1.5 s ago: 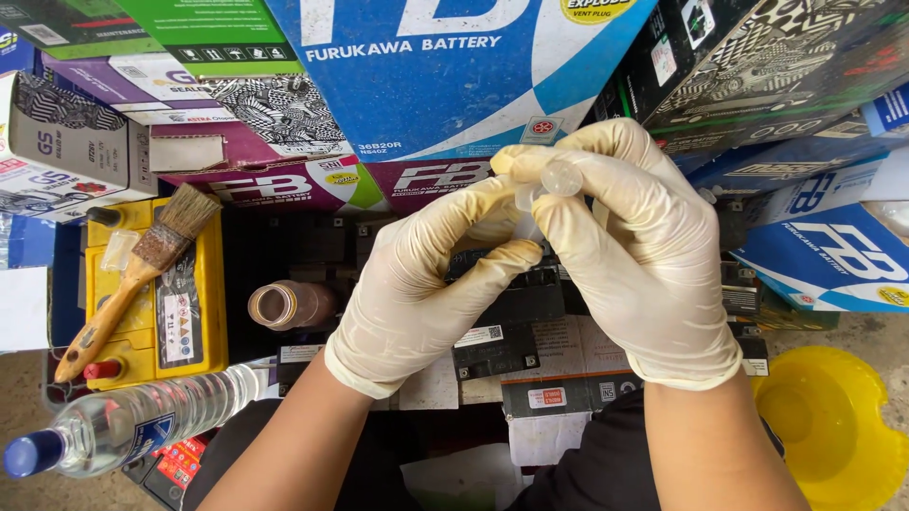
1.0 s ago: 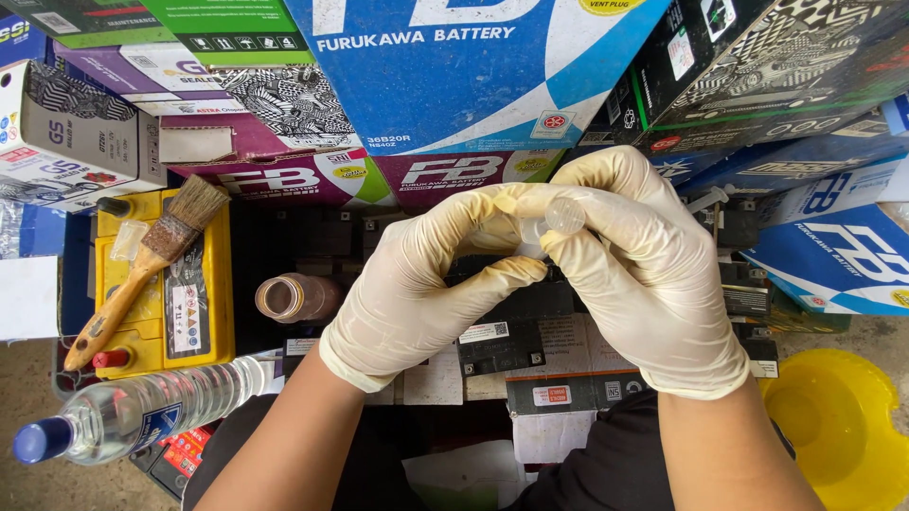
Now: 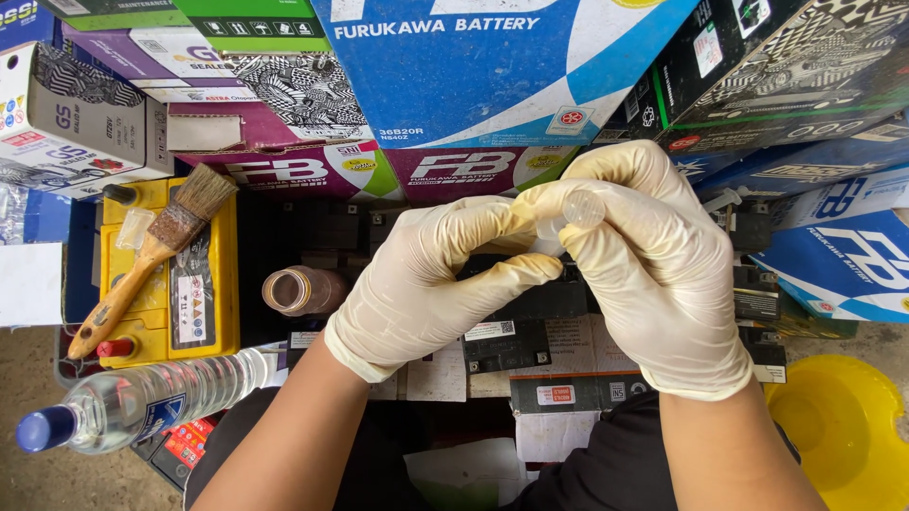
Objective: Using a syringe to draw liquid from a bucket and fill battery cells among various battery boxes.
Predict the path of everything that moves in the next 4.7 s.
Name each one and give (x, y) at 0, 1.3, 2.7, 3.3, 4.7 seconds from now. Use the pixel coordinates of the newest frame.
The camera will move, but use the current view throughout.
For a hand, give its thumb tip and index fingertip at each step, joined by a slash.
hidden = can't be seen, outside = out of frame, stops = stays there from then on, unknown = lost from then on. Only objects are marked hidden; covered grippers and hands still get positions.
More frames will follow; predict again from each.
clear plastic syringe: (555, 229) (538, 199) (724, 305) outside outside
left hand: (549, 273)/(564, 227) (537, 243)/(553, 219) (582, 398)/(607, 370) outside outside
right hand: (573, 221)/(538, 198) (545, 154)/(520, 131) (780, 306)/(810, 297) outside outside

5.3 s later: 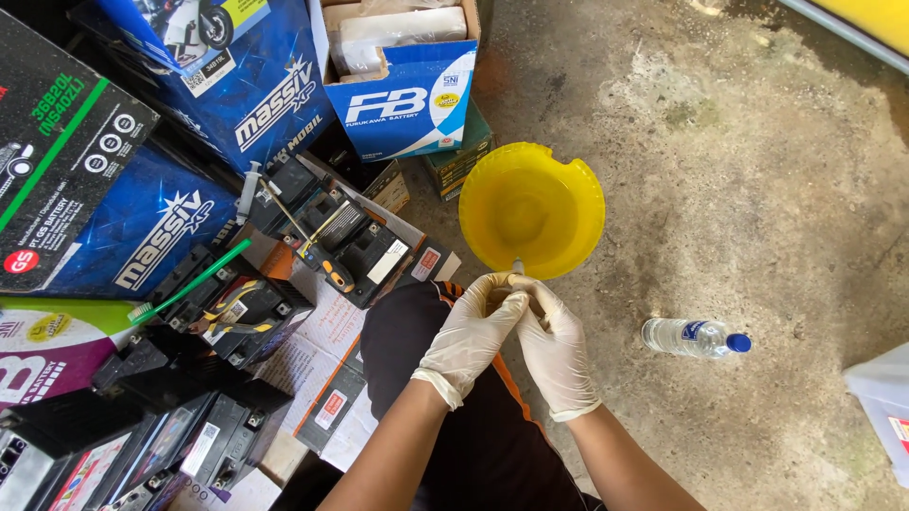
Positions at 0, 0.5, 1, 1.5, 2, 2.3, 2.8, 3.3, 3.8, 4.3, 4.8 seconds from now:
clear plastic syringe: (517, 278) (443, 289) outside outside outside outside outside outside outside outside outside
left hand: (533, 290)/(530, 275) (434, 310)/(434, 265) outside outside outside outside outside outside outside outside outside
right hand: (510, 288)/(505, 269) (458, 296)/(444, 268) outside outside outside outside outside outside outside outside outside

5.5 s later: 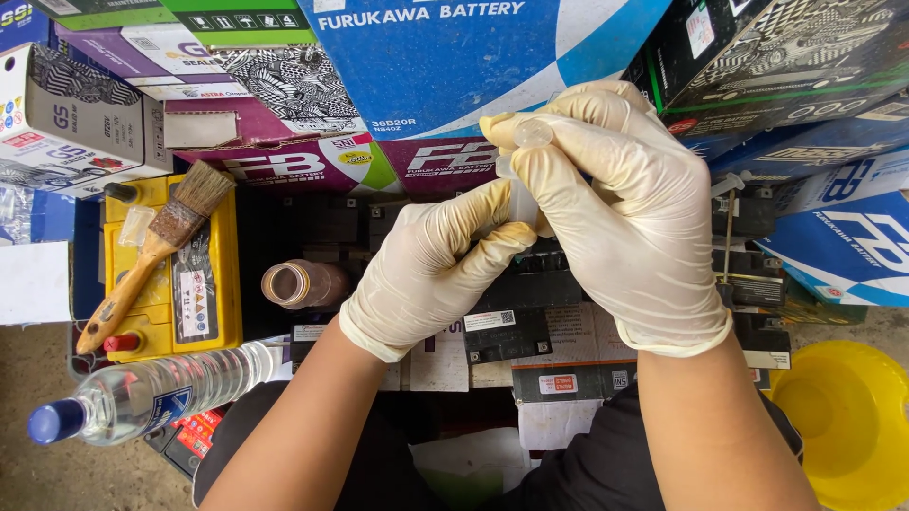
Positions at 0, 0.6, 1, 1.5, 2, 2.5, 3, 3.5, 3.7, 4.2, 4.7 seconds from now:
clear plastic syringe: (524, 182) (524, 184) (526, 191) (530, 208) (541, 211) (616, 291) (786, 478) outside outside outside outside
left hand: (526, 231)/(537, 219) (526, 235)/(532, 229) (524, 236)/(517, 254) (496, 221)/(519, 206) (490, 222)/(522, 188) (461, 322)/(500, 292) outside outside outside outside outside/(891, 504)
right hand: (518, 135)/(492, 119) (517, 133)/(504, 112) (526, 143)/(512, 132) (529, 164)/(523, 158) (548, 174)/(543, 162) (590, 296)/(631, 315) (707, 496)/(738, 499) outside outside outside outside/(882, 496)

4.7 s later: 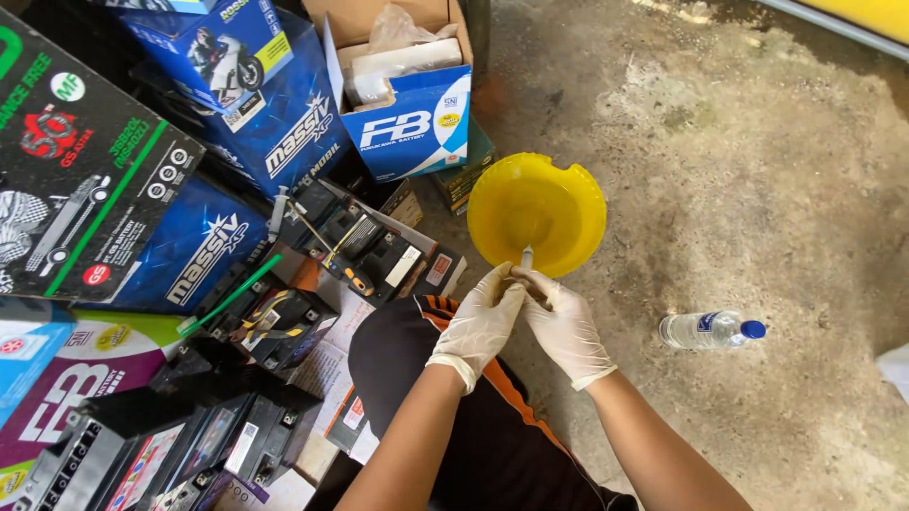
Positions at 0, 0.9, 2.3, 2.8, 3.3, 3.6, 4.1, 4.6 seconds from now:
clear plastic syringe: (525, 270) (335, 315) outside outside outside outside outside outside
left hand: (525, 285)/(518, 265) (335, 350)/(311, 310) outside outside outside outside outside outside
right hand: (511, 287)/(506, 268) (336, 320)/(319, 304) outside outside outside outside outside outside

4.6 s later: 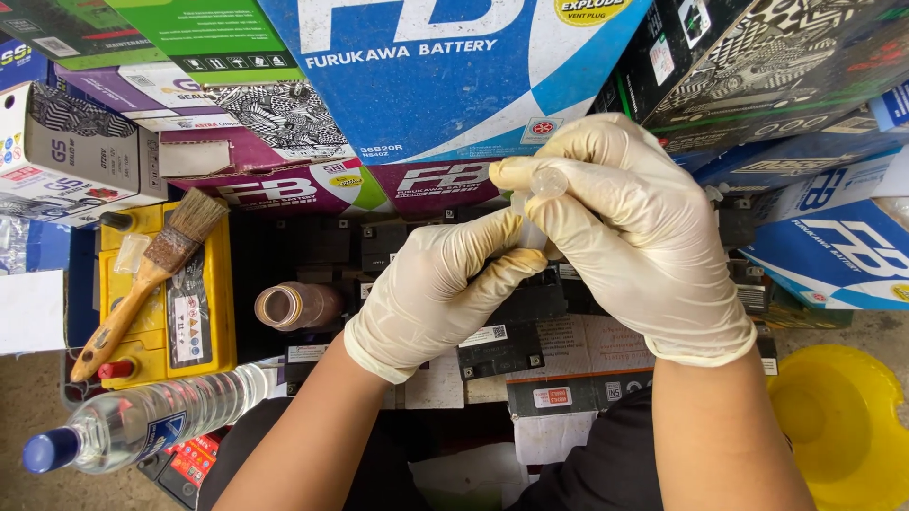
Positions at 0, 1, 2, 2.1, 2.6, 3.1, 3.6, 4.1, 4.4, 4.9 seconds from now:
left hand: (536, 260)/(545, 232) (535, 254)/(533, 241) (509, 230)/(544, 206) (487, 195)/(539, 166) (516, 202)/(547, 216) (522, 200)/(557, 172) (518, 198)/(560, 195) (517, 201)/(549, 186) (522, 201)/(560, 205) (523, 201)/(570, 171)
right hand: (534, 187)/(501, 162) (549, 149)/(522, 151) (536, 166)/(521, 146) (531, 180)/(511, 158) (520, 183)/(496, 145) (530, 190)/(501, 155) (537, 182)/(509, 156) (535, 182)/(506, 152) (527, 184)/(497, 156) (543, 173)/(504, 169)

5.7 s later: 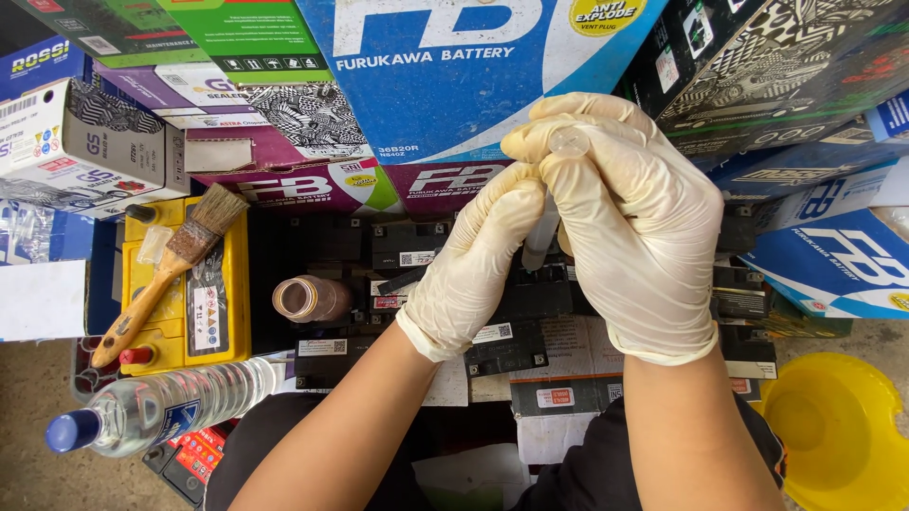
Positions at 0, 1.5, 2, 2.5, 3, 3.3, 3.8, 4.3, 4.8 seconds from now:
clear plastic syringe: (547, 210) (554, 205) (551, 204) (554, 207) (552, 208) (549, 207) (552, 209) (564, 209) (569, 214)
left hand: (531, 194)/(535, 234) (539, 192)/(553, 225) (540, 193)/(547, 227) (540, 194)/(545, 236) (540, 202)/(561, 181) (538, 195)/(567, 194) (529, 193)/(571, 202) (541, 210)/(572, 154) (545, 209)/(587, 187)
right hand: (554, 140)/(522, 142) (580, 122)/(532, 128) (571, 128)/(532, 134) (574, 132)/(529, 134) (565, 139)/(527, 141) (556, 152)/(529, 135) (574, 131)/(533, 150) (595, 121)/(548, 145) (601, 129)/(551, 146)

